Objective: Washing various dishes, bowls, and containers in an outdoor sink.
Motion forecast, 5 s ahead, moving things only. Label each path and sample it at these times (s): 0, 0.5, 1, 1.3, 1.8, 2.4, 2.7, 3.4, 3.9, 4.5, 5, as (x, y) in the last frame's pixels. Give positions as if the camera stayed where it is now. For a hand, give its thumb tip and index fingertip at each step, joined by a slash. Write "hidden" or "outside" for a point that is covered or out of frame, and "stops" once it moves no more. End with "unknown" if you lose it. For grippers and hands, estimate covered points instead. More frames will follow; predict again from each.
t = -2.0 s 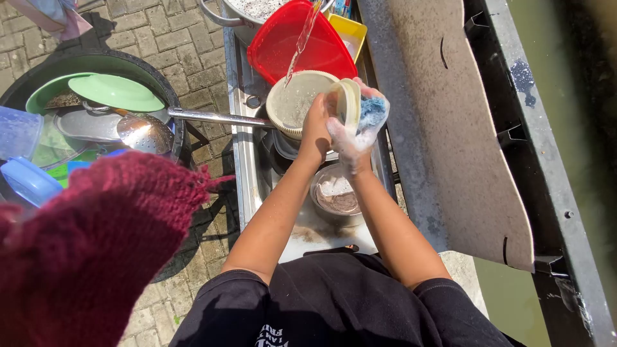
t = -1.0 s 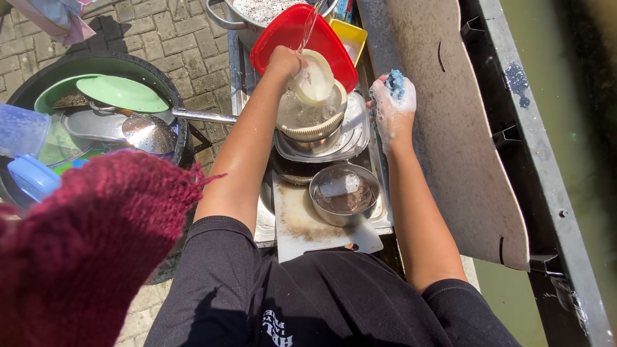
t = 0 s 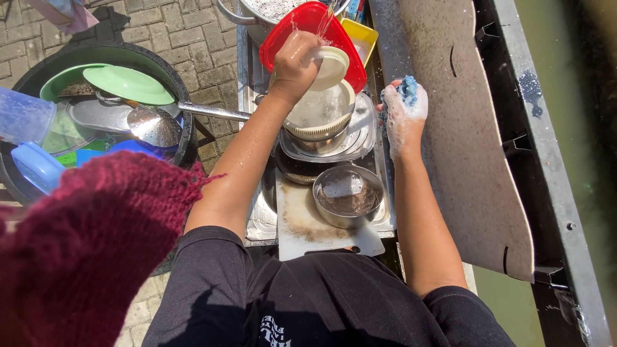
small cream plastic lid: (328, 68) (334, 65) (326, 75) (331, 75) (327, 74) (322, 78) (314, 78) (308, 71) (319, 74) (313, 74) (320, 78)
blue soapy sponge: (408, 91) (416, 94) (417, 94) (418, 95) (417, 98) (420, 100) (419, 101) (417, 96) (392, 95) (391, 101) (394, 102)
left hand: (318, 57)/(320, 44) (331, 46)/(318, 51) (321, 57)/(319, 46) (321, 58)/(320, 65) (311, 58)/(305, 51) (303, 68)/(302, 73) (306, 72)/(301, 59) (307, 76)/(290, 62) (311, 66)/(302, 52) (293, 71)/(296, 71) (304, 68)/(299, 61)
right hand: (390, 88)/(397, 84) (397, 89)/(406, 87) (399, 90)/(408, 87) (400, 91)/(409, 87) (399, 95)/(407, 92) (401, 98)/(409, 94) (401, 98)/(410, 95) (400, 93)/(407, 89) (389, 82)/(393, 82) (389, 90)/(392, 88) (391, 90)/(395, 88)

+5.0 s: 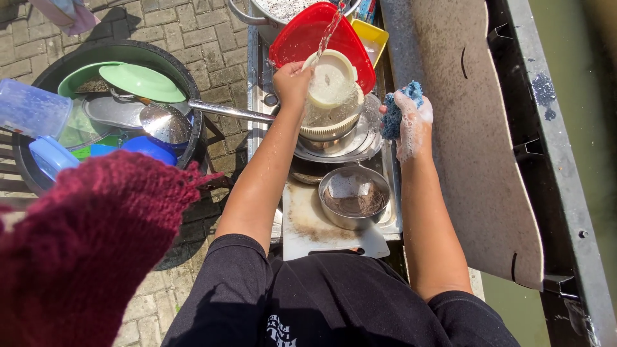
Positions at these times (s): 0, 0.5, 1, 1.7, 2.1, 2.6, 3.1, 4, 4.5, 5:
small cream plastic lid: (329, 79) (330, 75) (291, 73) (210, 89) (178, 96) (163, 85) (172, 81) stops
blue soapy sponge: (402, 105) (400, 107) (373, 80) (235, 75) (257, 76) (319, 82) (380, 28) (365, 12) (370, 123) (364, 164)
left hand: (312, 68)/(308, 62) (318, 71)/(317, 52) (282, 86)/(285, 67) (165, 114)/(172, 106) (175, 120)/(180, 109) (151, 76)/(153, 74) (302, 82)/(303, 82) (332, 111)/(332, 108) (342, 183)/(341, 181) (342, 190)/(342, 173)
right hand: (400, 93)/(403, 91) (399, 94)/(402, 93) (355, 76)/(377, 64) (218, 81)/(230, 71) (241, 79)/(257, 68) (309, 78)/(321, 64) (372, 33)/(384, 26) (367, 12)/(369, 2) (369, 114)/(368, 101) (355, 154)/(359, 147)

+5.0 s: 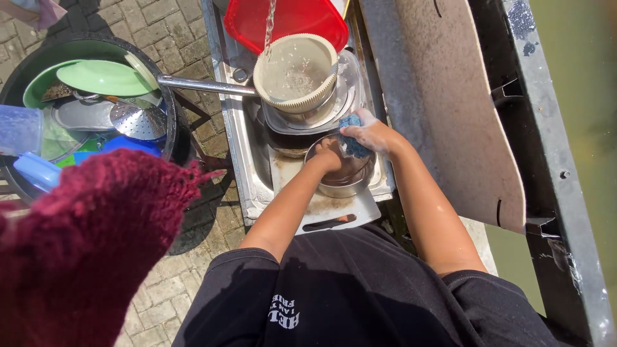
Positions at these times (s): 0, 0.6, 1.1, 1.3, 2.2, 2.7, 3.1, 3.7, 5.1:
blue soapy sponge: (353, 134) (327, 131) (305, 101) (305, 96) (305, 81) (344, 100) (339, 95) (333, 90) (376, 92)
clear ribbed glass dish: (345, 166) (321, 136) (319, 97) (300, 87) (297, 108) (302, 96) (313, 90) (329, 100) (303, 48)
left hand: (337, 162)/(335, 144) (307, 137)/(310, 128) (286, 98)/(294, 84) (276, 81)/(286, 64) (275, 92)/(282, 80) (290, 96)/(291, 94) (308, 105)/(305, 83) (319, 89)/(312, 84) (300, 10)/(299, 11)
right hand: (342, 126)/(345, 117) (324, 121)/(323, 116) (293, 114)/(295, 97) (298, 96)/(304, 83) (292, 94)/(298, 77) (306, 111)/(322, 95) (312, 102)/(311, 104) (356, 90)/(341, 72) (393, 67)/(384, 63)

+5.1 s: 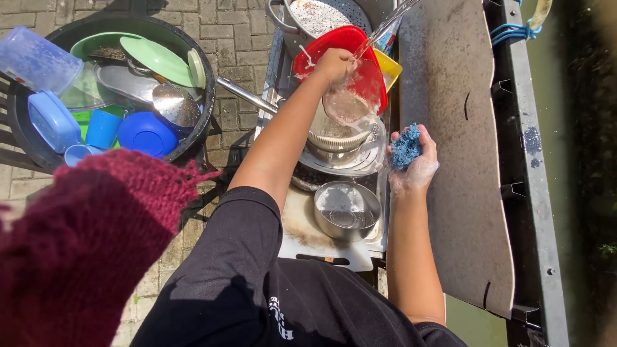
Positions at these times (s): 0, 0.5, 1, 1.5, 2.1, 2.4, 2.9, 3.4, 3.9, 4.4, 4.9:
blue soapy sponge: (405, 147) (402, 146) (398, 152) (392, 151) (396, 155) (397, 155) (398, 152) (400, 150) stops
clear ribbed glass dish: (353, 93) (355, 91) (360, 101) (353, 103) (353, 104) (360, 99) (360, 97) (366, 96) (368, 100) (367, 99) (373, 86)
left hand: (357, 64)/(356, 64) (360, 63)/(360, 59) (358, 74)/(365, 66) (355, 77)/(367, 72) (356, 70)/(352, 71) (362, 65)/(363, 62) (367, 68)/(358, 63) (367, 68)/(354, 67) (374, 70)/(360, 68) (370, 71)/(361, 66) (360, 63)/(351, 56)
right hand: (426, 132)/(419, 127) (419, 133)/(415, 124) (415, 139)/(410, 130) (405, 138)/(402, 129) (408, 142)/(406, 132) (410, 141)/(408, 132) (411, 138)/(408, 130) (413, 136)/(410, 127) (415, 137)/(412, 128) stops

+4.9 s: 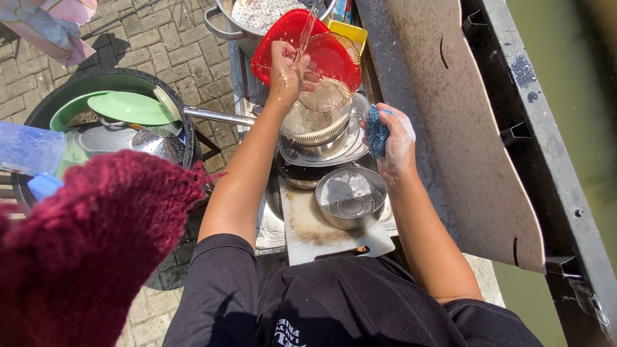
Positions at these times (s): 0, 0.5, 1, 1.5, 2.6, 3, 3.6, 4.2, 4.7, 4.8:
clear ribbed glass dish: (329, 72) (322, 81) (317, 89) (324, 85) (323, 75) (319, 80) (316, 65) (327, 75) (317, 74) (315, 72)
left hand: (307, 54)/(296, 50) (298, 60)/(300, 61) (305, 73)/(299, 67) (305, 71)/(308, 65) (301, 54)/(297, 52) (306, 85)/(299, 76) (299, 54)/(314, 37) (318, 50)/(329, 37) (301, 62)/(309, 42) (296, 62)/(303, 43)

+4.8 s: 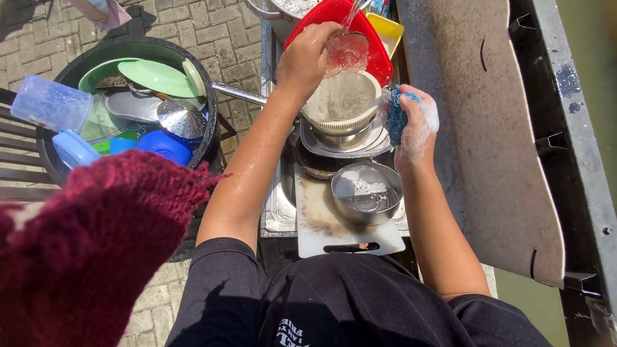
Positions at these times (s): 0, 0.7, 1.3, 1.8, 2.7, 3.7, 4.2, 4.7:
blue soapy sponge: (396, 116) (282, 112) (230, 76) (239, 77) (246, 90) (370, 94) (351, 116) (339, 120)
clear ribbed glass dish: (343, 54) (183, 120) (128, 95) (142, 66) stops
cream plastic strainer basket: (341, 100) (341, 100) (341, 100) (341, 100) (341, 100) (341, 100) (318, 91) (322, 85)
left hand: (324, 42)/(333, 22) (171, 119)/(179, 97) (159, 108)/(166, 98) (154, 115)/(154, 107) (149, 140)/(138, 142) (314, 89)/(317, 87) (302, 79)/(300, 77) (298, 101)/(295, 90)
right hand: (404, 96)/(404, 86) (270, 108)/(269, 98) (217, 72)/(220, 62) (226, 75)/(228, 67) (235, 75)/(237, 66) (364, 97)/(366, 74) (335, 117)/(345, 105) (341, 119)/(335, 112)

